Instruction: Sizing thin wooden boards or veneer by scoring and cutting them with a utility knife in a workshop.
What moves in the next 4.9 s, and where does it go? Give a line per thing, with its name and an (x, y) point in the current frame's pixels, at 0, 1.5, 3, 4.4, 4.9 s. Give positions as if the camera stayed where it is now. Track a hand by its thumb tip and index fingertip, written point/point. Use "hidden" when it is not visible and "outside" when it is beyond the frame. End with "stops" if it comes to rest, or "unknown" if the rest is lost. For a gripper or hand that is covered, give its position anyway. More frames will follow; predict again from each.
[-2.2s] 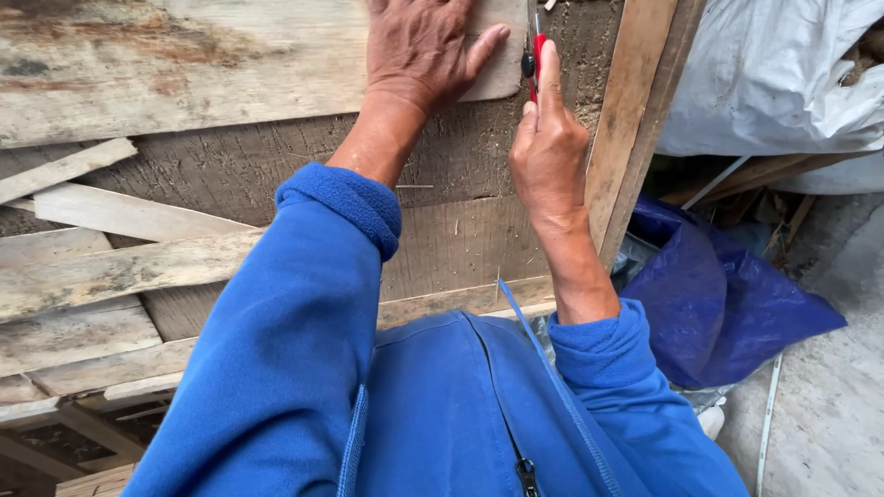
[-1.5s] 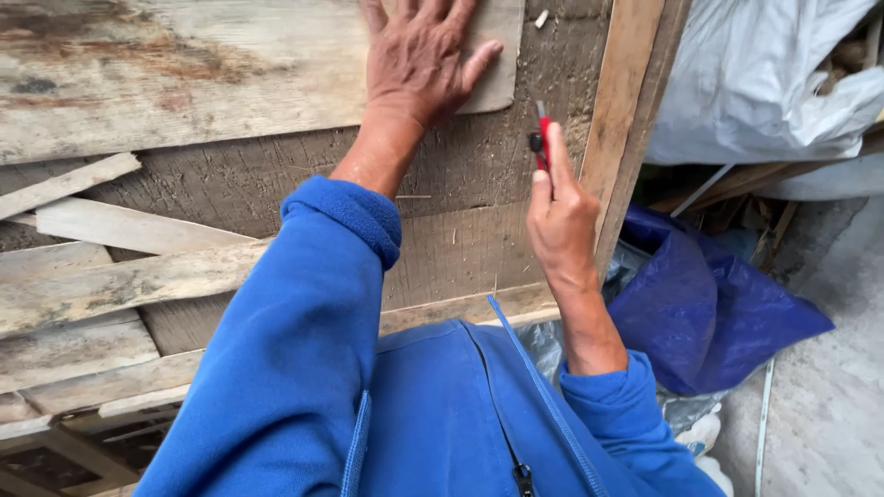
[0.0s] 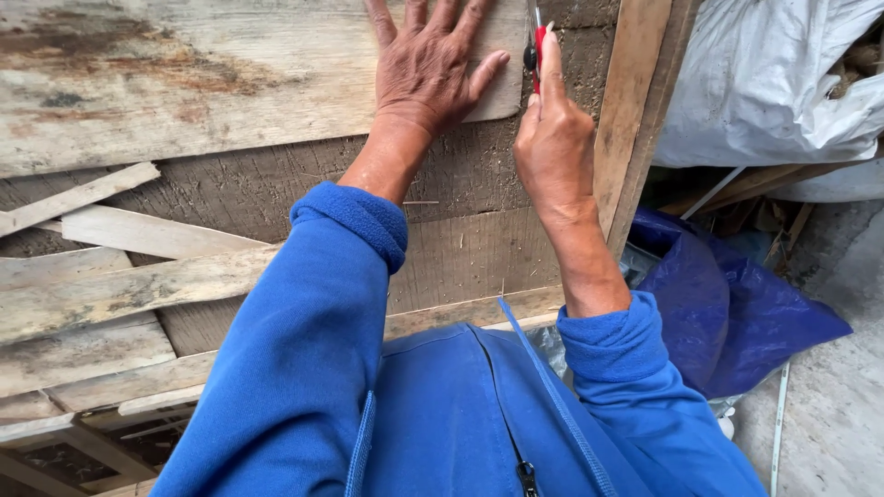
red utility knife: (537, 50) (534, 115) (516, 258) hidden hidden
pale veneer sheet with rust-brown stain: (207, 80) (207, 80) (205, 271) (244, 273) (232, 245)
left hand: (507, 55)/outside (507, 52)/(473, 25) (505, 265)/(484, 242) (516, 261)/(502, 246) (502, 230)/(494, 220)
right hand: (540, 99)/(556, 33) (537, 157)/(550, 104) (559, 266)/(559, 249) (562, 73)/(586, 20) (560, 36)/(541, 34)

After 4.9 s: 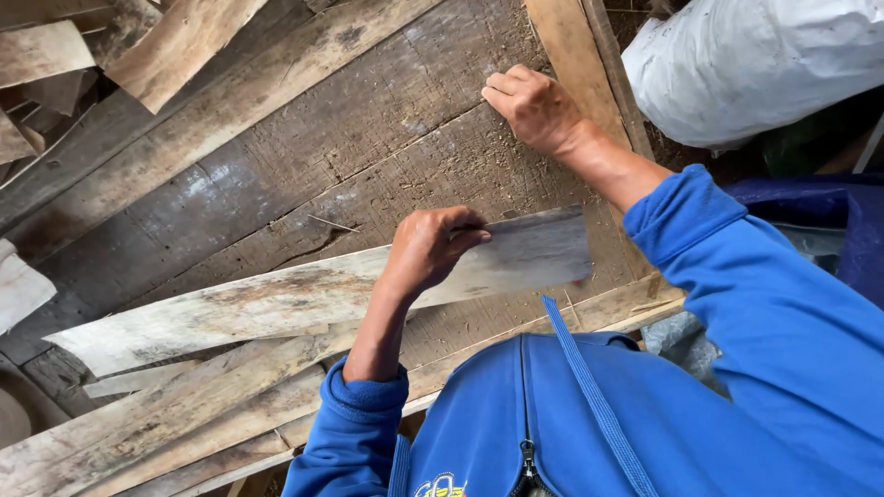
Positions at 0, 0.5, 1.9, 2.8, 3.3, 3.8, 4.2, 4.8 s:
pale veneer sheet with rust-brown stain: (325, 294) (310, 296) (314, 181) (308, 179) (267, 163) (266, 150) (282, 143) (280, 154)
left hand: (486, 236)/(482, 231) (454, 246)/(449, 241) (253, 252)/(229, 276) (248, 268)/(252, 272) (209, 244)/(220, 248) (212, 178)/(163, 177) (228, 138)/(186, 130) (246, 149)/(213, 145)
right hand: (499, 89)/(487, 95) (497, 86)/(495, 92) (533, 107)/(543, 105) (522, 99)/(540, 95) (522, 81)/(531, 83) (445, 110)/(412, 15) (448, 117)/(414, 56) (453, 122)/(433, 76)

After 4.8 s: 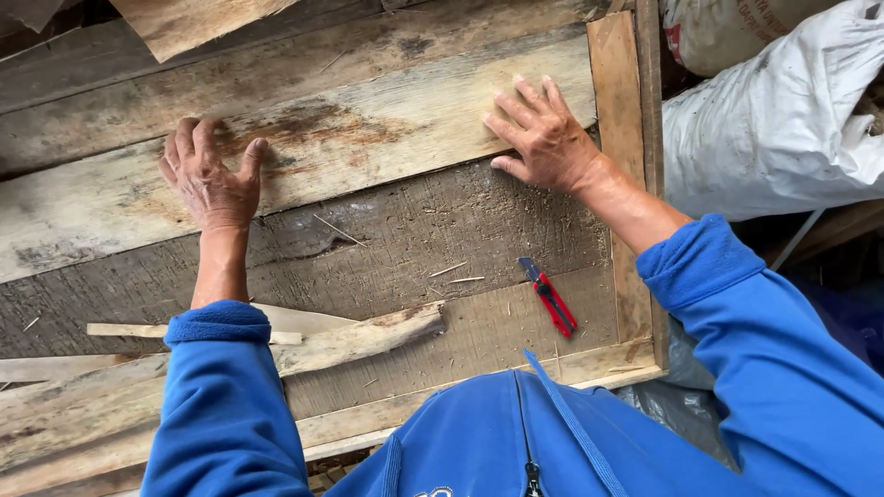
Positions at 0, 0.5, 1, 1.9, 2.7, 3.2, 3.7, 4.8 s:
left hand: (266, 137)/(225, 122) (281, 155)/(218, 113) (293, 163)/(221, 121) (267, 222)/(201, 171) (290, 223)/(231, 172) (286, 215)/(229, 173) (266, 175)/(213, 136) (258, 154)/(173, 129)
right hand: (493, 165)/(489, 117) (481, 131)/(489, 47) (480, 182)/(477, 102) (489, 170)/(488, 119) (532, 155)/(538, 116) (553, 142)/(553, 116) (530, 114)/(550, 72) (524, 108)/(543, 60)

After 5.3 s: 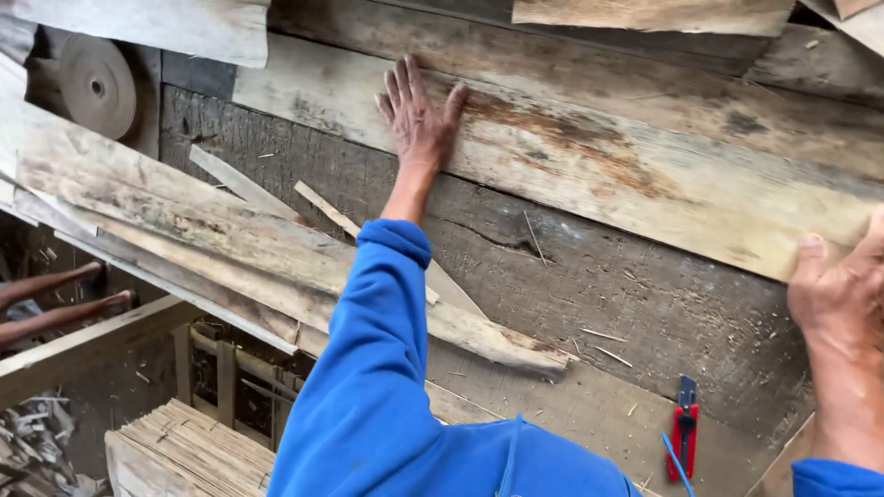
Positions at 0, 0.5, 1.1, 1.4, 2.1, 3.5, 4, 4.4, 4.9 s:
red utility knife: (684, 431) (684, 431) (684, 431) (684, 431) (684, 431) (684, 431) (684, 423) (577, 378) (514, 360)
pale veneer sheet with rust-brown stain: (552, 152) (555, 145) (535, 145) (519, 142) (531, 144) (613, 123) stops
wide tan veneer sheet with notched end: (207, 269) (207, 269) (207, 269) (207, 269) (207, 269) (207, 269) (207, 269) (207, 269) (258, 255)
long narrow mottled veneer strip: (242, 242) (242, 242) (242, 242) (242, 242) (242, 242) (242, 242) (242, 242) (242, 242) (272, 253)
left hand: (462, 87)/(405, 57) (400, 71)/(348, 55) (397, 71)/(343, 60) (401, 70)/(346, 59) (548, 157)/(490, 100) unknown

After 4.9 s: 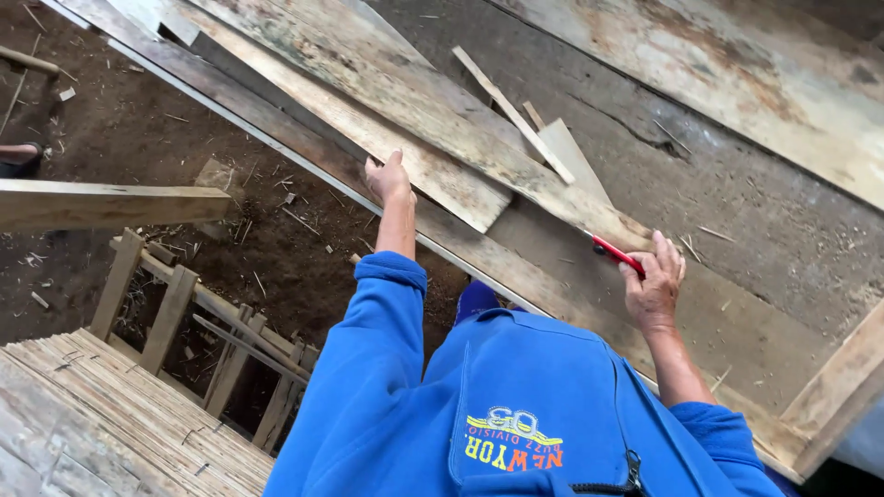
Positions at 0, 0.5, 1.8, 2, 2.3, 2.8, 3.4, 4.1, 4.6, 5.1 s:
red utility knife: (616, 253) (592, 222) (562, 243) stops
wide tan veneer sheet with notched end: (356, 127) (313, 80) (585, 80) (578, 93) (573, 99) (563, 83) (567, 133) (510, 96) (400, 39) (322, 20)
long narrow mottled veneer strip: (414, 104) (428, 80) (429, 7) (429, 7) (429, 7) (429, 7) (429, 7) (429, 7) (524, 151) (484, 130)
left hand: (397, 155)/(370, 159) (302, 116)/(304, 120) (581, 136)/(555, 120) (560, 135)/(515, 134) (531, 113)/(519, 107) (503, 98)/(523, 94) (422, 117)/(445, 97) (455, 98)/(464, 95) (386, 67)/(384, 61) (293, 71)/(287, 62)
right hand: (621, 265)/(630, 258) (594, 235)/(601, 226) (690, 258)/(692, 256) (719, 253)/(720, 257) (725, 254)/(729, 256) (744, 263)/(755, 254) (787, 283)/(782, 278) (696, 309)/(705, 302) (562, 236)/(592, 199) (548, 191)/(551, 178)

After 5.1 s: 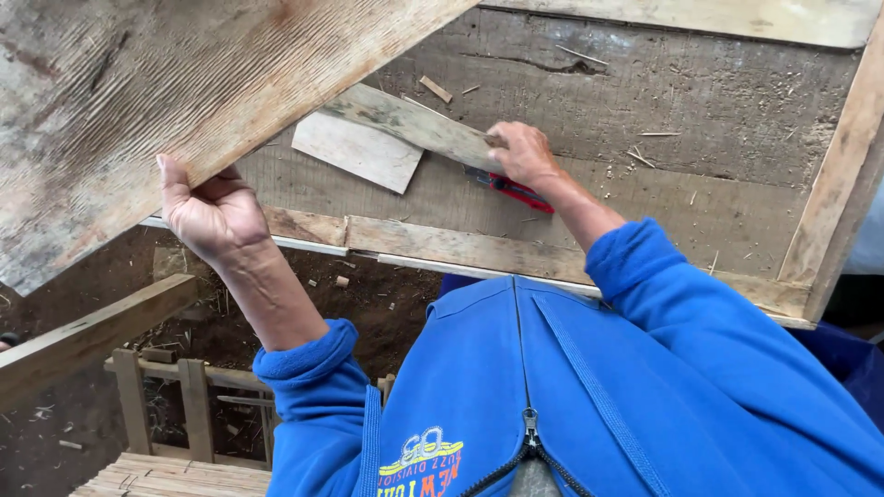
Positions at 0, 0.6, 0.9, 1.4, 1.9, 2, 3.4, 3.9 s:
red utility knife: (514, 191) (494, 198) (524, 208) (725, 226) (785, 195) (783, 195) (782, 207) (778, 209)
wide tan veneer sheet with notched end: (173, 90) (349, 62) (433, 61) (487, 61) (529, 74) (532, 76) (567, 93) (544, 106)
long narrow mottled veneer strip: (401, 120) (277, 112) (277, 112) (277, 112) (277, 112) (277, 112) (277, 112) (243, 91)
left hand: (168, 161)/(160, 149) (268, 127)/(272, 122) (351, 105)/(352, 99) (453, 105)/(447, 101) (453, 130)/(446, 129) (454, 136)/(447, 138) (488, 131)/(485, 151) (412, 137)/(384, 130)
right hand: (491, 153)/(488, 139) (495, 210)/(489, 190) (530, 210)/(529, 207) (707, 219)/(729, 215) (778, 178)/(793, 181) (777, 178)/(792, 180) (776, 183)/(796, 185) (779, 185)/(798, 186)

